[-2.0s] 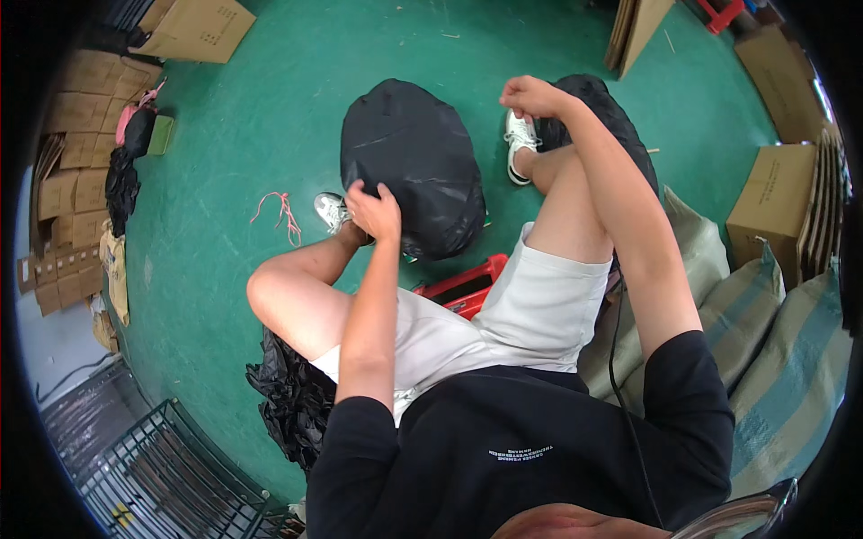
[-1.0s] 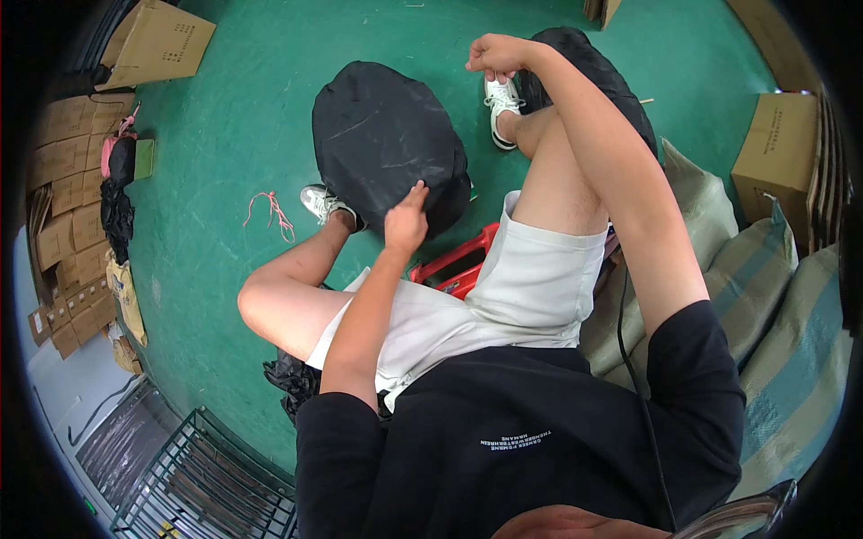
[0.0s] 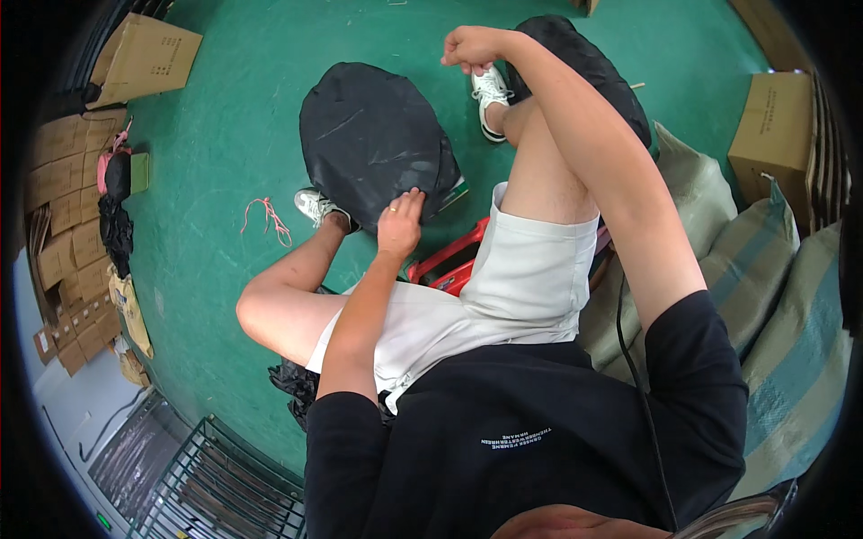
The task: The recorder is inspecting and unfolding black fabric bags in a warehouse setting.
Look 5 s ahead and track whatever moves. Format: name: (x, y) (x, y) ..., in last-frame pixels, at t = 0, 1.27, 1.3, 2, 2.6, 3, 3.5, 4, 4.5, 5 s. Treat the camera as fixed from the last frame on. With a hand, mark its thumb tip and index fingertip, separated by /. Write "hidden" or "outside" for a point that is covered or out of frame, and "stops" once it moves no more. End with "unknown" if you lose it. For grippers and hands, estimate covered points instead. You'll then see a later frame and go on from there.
black fabric bag: (375, 143) (375, 141) (374, 141) (351, 139) (379, 134) (382, 124) (326, 83) (42, 259) (425, 304) (578, 273)
left hand: (418, 213)/(421, 192) (421, 214)/(411, 190) (421, 214)/(411, 190) (389, 192)/(384, 187) (403, 199)/(396, 193) (392, 200)/(391, 184) (368, 219)/(362, 211) (354, 145)/(367, 125) (350, 208)/(361, 180) (400, 257)/(439, 235)
right hand: (443, 62)/(453, 62) (439, 76)/(453, 76) (440, 76)/(454, 76) (373, 191)/(402, 197) (398, 179)/(405, 184) (391, 159)/(401, 158) (294, 84)/(302, 80) (179, 41)/(174, 46) (663, 235)/(634, 193) (637, 267)/(628, 215)

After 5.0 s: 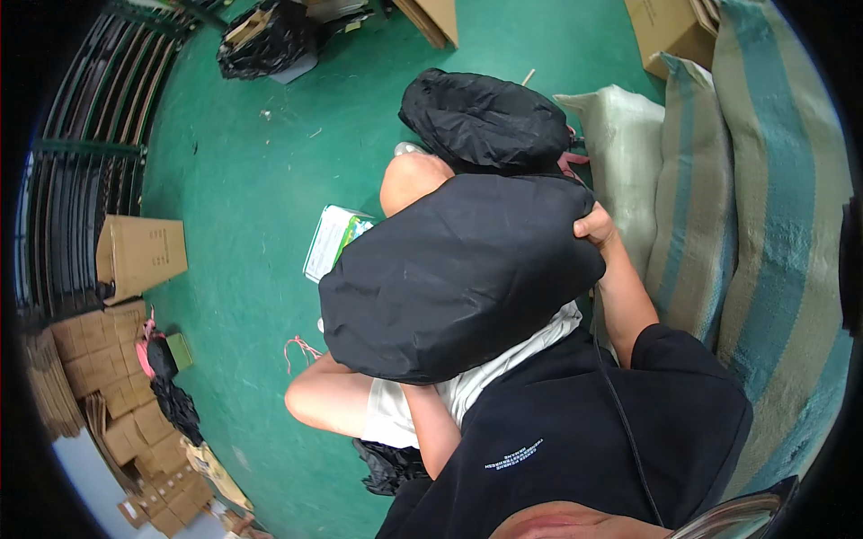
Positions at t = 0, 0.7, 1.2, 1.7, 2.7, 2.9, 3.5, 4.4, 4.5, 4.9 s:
black fabric bag: (458, 274) (479, 80) (481, 133) (479, 140) (478, 119) stops
left hand: (380, 331)/(396, 302) (337, 84)/(359, 71) (406, 125)/(419, 128) (394, 142)/(395, 142) (310, 408)/(295, 404) (323, 413)/(297, 415) (406, 429)/(384, 413) (401, 427)/(381, 412) stops
right hand: (578, 231)/(547, 195) (619, 90)/(601, 78) (552, 142)/(555, 146) (554, 148)/(563, 150) (336, 212)/(339, 209) (355, 263)/(352, 251) (334, 293)/(333, 281) (329, 294)/(330, 293) stops

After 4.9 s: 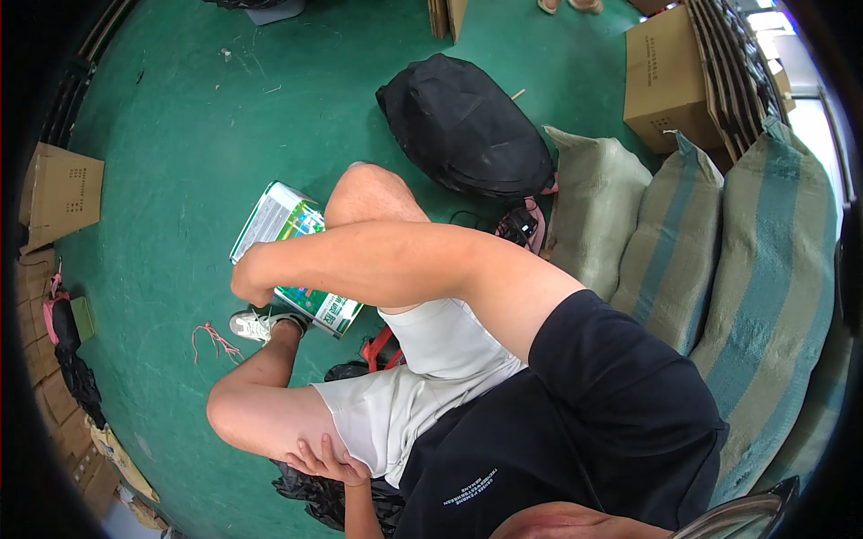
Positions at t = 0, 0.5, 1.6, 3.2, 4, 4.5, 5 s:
left hand: (345, 453)/(323, 437) (346, 450)/(327, 433) (348, 401)/(329, 373) unknown
right hand: (265, 295)/(264, 291) (268, 296)/(266, 294) (271, 291)/(270, 285) (271, 277)/(269, 257) (267, 282)/(265, 266) (271, 281)/(271, 266) (274, 283)/(265, 270)

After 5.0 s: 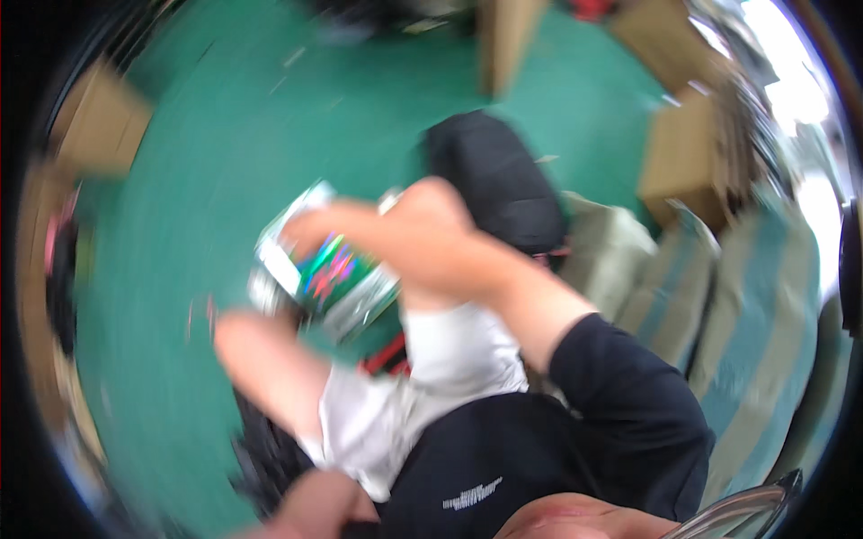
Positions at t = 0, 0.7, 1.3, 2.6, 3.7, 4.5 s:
black fabric bag: hidden (358, 370) (341, 379) (293, 181) (286, 111) (312, 139)
right hand: (301, 267)/(293, 253) (353, 217)/(348, 207) (369, 197)/(366, 189) (306, 117)/(298, 114) (319, 91)/(286, 104) (307, 105)/(286, 116)

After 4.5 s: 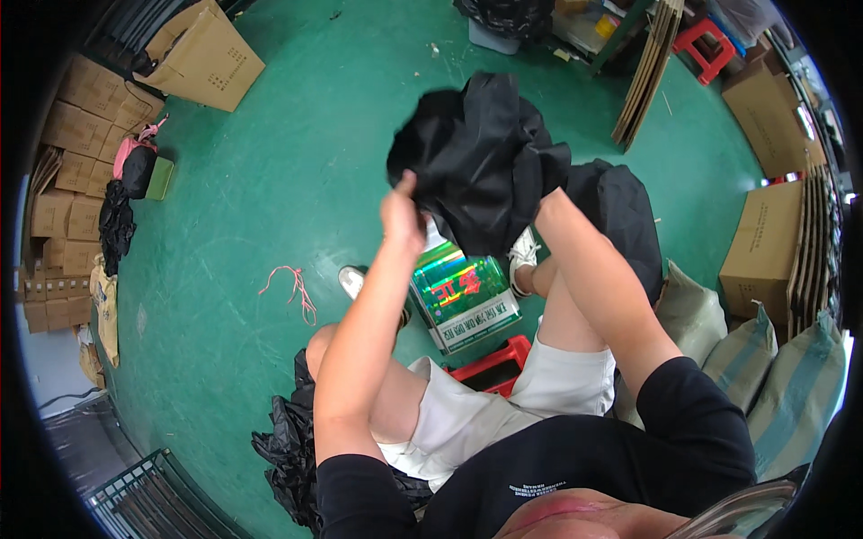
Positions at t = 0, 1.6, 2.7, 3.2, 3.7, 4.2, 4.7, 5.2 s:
black fabric bag: (477, 159) (414, 192) (455, 155) (460, 153) (415, 159) (407, 165) (428, 171) (428, 150)
left hand: (409, 171)/(420, 172) (332, 170)/(376, 165) (323, 159)/(373, 130) (388, 154)/(414, 153) (330, 149)/(354, 131) (333, 154)/(348, 141) (358, 155)/(373, 152) (375, 171)/(383, 173)
right hand: (499, 131)/(473, 134) (484, 139)/(465, 125) (538, 113)/(510, 107) (537, 88)/(511, 83) (504, 100)/(495, 84) (458, 130)/(446, 133) (464, 125)/(457, 128) (485, 144)/(489, 152)

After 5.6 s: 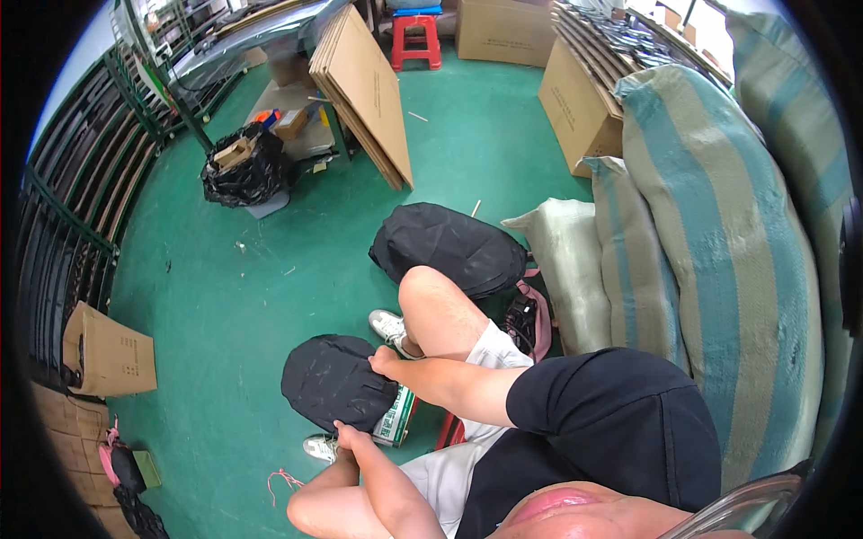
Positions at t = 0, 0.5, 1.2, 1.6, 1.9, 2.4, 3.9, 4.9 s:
black fabric bag: (337, 383) (341, 388) (337, 391) (338, 411) (348, 388) (344, 399) (334, 382) (341, 386)
left hand: (335, 419)/(347, 427) (344, 437)/(357, 440) (329, 433)/(342, 432) (354, 447)/(362, 454) (351, 429)/(360, 437) (354, 442)/(363, 448) (334, 425)/(342, 425) (346, 430)/(353, 436)
right hand: (368, 356)/(378, 356) (376, 369)/(384, 372) (381, 381)/(383, 380) (363, 376)/(374, 382) (382, 360)/(392, 367) (383, 371)/(394, 373) (388, 352)/(400, 349) (390, 365)/(399, 364)

